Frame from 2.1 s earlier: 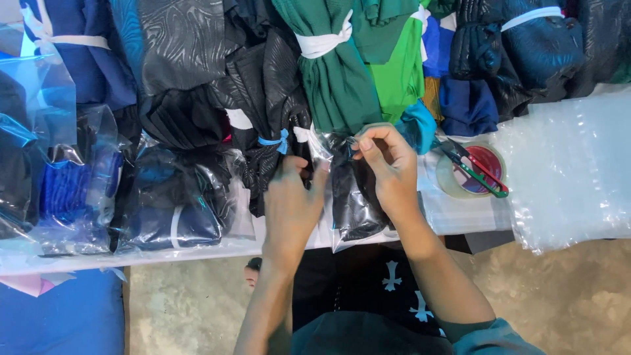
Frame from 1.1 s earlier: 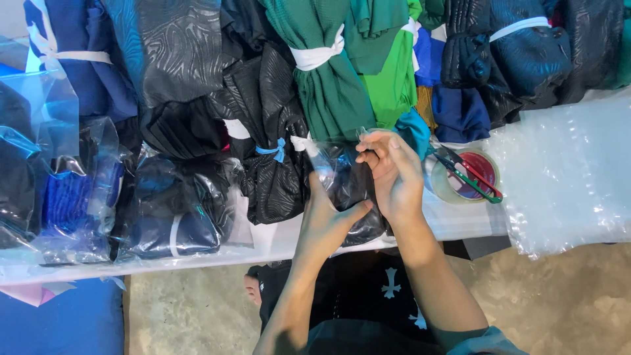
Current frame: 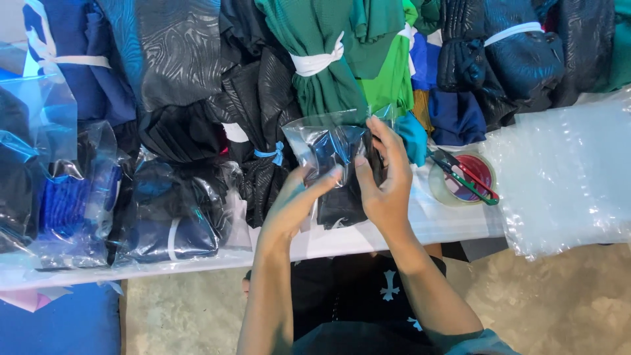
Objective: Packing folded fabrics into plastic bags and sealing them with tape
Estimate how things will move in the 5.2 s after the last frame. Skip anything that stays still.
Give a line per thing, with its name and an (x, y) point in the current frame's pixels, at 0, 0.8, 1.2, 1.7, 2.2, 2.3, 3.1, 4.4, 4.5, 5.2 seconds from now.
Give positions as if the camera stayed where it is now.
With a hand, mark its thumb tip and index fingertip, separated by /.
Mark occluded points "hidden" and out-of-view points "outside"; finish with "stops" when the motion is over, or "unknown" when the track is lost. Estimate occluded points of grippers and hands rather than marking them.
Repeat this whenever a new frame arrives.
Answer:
clear bag of black fabric with white tie: (337, 170) (353, 184) (346, 161) (338, 160) (352, 169) stops
small piece of clear tape: (371, 112) (405, 96) (411, 104) (423, 98) (349, 163) (338, 160) (326, 156) (337, 149) (334, 151) (339, 153)
left hand: (347, 169)/(317, 163) (357, 194)/(313, 144) (331, 156)/(276, 137) (324, 164)/(297, 135) (343, 155)/(321, 132) (344, 162)/(322, 134) (345, 175)/(316, 125) (344, 176)/(315, 125) (345, 176)/(315, 123) (331, 155)/(317, 123)
right hand: (361, 155)/(373, 117) (409, 158)/(409, 107) (361, 184)/(409, 115) (357, 182)/(420, 106) (356, 173)/(359, 166) (343, 162)/(347, 157) (339, 160)/(335, 155) (344, 154)/(343, 149) (344, 157)/(344, 151) (348, 157)/(350, 152)

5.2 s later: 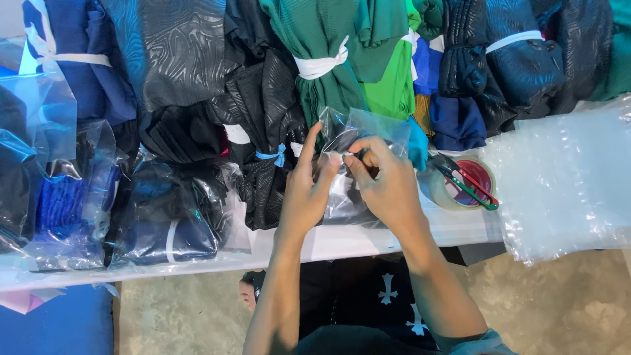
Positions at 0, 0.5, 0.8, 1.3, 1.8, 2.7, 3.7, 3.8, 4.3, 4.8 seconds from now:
clear bag of black fabric with white tie: (357, 172) (360, 171) (381, 178) (370, 163) (276, 176) (160, 202) (154, 200) (152, 201) (146, 200) (143, 201)
left hand: (335, 157)/(320, 125) (338, 162)/(334, 145) (344, 171)/(366, 159) (334, 185)/(326, 173) (219, 183)/(222, 169) (117, 193)/(73, 159) (174, 185)/(124, 159) (175, 187)/(125, 159) (171, 186)/(120, 160) (171, 187)/(121, 163)
right hand: (351, 159)/(352, 154) (353, 193)/(368, 151) (364, 213)/(406, 143) (393, 191)/(414, 123) (291, 174)/(320, 138) (175, 211)/(186, 134) (192, 235)/(201, 181) (191, 236)/(203, 184) (188, 237)/(201, 190) (184, 238)/(194, 203)

